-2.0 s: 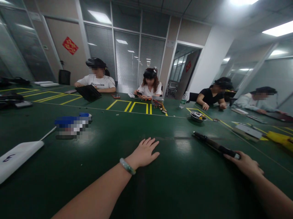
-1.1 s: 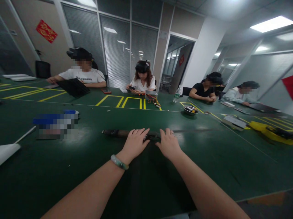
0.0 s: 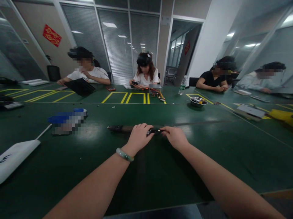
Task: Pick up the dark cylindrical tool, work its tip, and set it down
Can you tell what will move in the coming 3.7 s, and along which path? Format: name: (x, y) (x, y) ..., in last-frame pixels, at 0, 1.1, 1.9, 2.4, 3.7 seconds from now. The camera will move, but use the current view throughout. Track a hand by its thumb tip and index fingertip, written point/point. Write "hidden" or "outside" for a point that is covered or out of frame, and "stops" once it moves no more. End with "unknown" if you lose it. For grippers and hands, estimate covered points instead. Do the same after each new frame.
dark cylindrical corded tool: (135, 130) (134, 131) (135, 131) (135, 130) (233, 128)
left hand: (153, 134)/(153, 128) (154, 135)/(152, 132) (155, 134)/(155, 132) (155, 134)/(155, 132) (158, 139)/(155, 129)
right hand: (164, 132)/(161, 130) (160, 136)/(160, 136) (159, 134)/(159, 135) (159, 133)/(157, 131) (260, 150)/(260, 154)

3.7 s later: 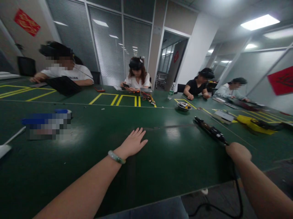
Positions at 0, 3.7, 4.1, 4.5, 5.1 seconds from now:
dark cylindrical corded tool: (211, 130) (168, 125) (124, 132) (126, 133) (122, 134)
left hand: (148, 140)/(146, 131) (146, 138)/(147, 123) (139, 135)/(142, 122) (143, 135)/(142, 126) (137, 138)/(137, 132)
right hand: (229, 147)/(230, 150) (177, 129)/(178, 127) (139, 134)/(138, 129) (154, 139)/(156, 136) (153, 132)/(153, 132)

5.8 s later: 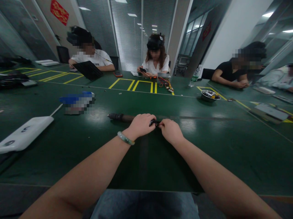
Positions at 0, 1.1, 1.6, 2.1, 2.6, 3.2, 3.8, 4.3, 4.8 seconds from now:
dark cylindrical corded tool: (135, 119) (134, 120) (134, 120) (133, 119) (133, 119) (134, 120) (175, 118) hidden hidden
left hand: (155, 124)/(155, 121) (156, 125)/(156, 121) (155, 124)/(156, 122) (156, 124)/(156, 123) (156, 124)/(156, 123) (155, 125)/(158, 120) (156, 134)/(158, 137) (157, 133)/(160, 136) (158, 129)/(160, 121)
right hand: (161, 125)/(160, 126) (160, 124)/(158, 121) (161, 124)/(160, 124) (162, 124)/(161, 124) (161, 125)/(160, 122) (160, 123)/(158, 122) (199, 123)/(198, 124) unknown

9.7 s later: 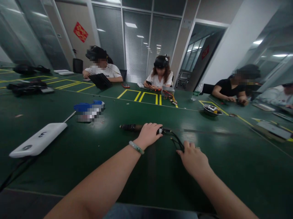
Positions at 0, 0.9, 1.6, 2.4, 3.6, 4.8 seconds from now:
left hand: (163, 135)/(163, 126) (164, 139)/(165, 133) (165, 138)/(166, 133) (167, 138)/(168, 136) (167, 138)/(168, 137) (167, 137)/(169, 134)
right hand: (180, 151)/(185, 149) (181, 133)/(184, 135) (171, 140)/(172, 140) stops

